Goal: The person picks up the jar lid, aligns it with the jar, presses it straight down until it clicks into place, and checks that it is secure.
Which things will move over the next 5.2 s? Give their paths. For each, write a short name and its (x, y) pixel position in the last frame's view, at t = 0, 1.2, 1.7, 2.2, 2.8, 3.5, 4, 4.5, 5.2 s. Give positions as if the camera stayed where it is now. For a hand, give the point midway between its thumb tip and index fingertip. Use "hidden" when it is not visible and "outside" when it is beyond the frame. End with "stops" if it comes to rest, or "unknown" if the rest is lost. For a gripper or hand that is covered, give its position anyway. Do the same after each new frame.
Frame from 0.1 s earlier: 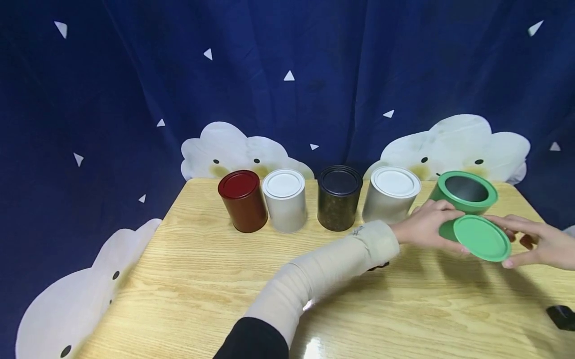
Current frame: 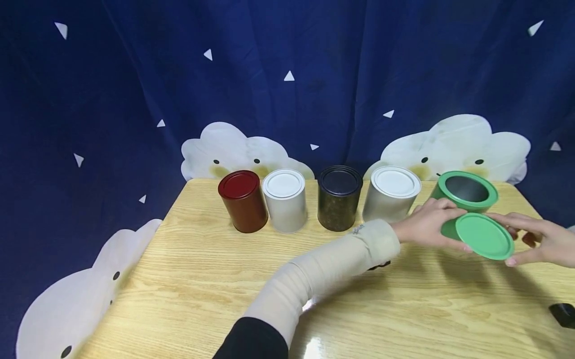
green round jar lid: (485, 236) (484, 195) (483, 183) (478, 176) (472, 182) (467, 188) stops
left hand: (469, 230) (465, 192) (465, 180) (461, 173) (458, 179) (456, 183) (456, 185) (456, 185) (457, 178)
right hand: (491, 235) (488, 192) (489, 181) (483, 175) (479, 181) (479, 182) (480, 183) (478, 184) (488, 177)

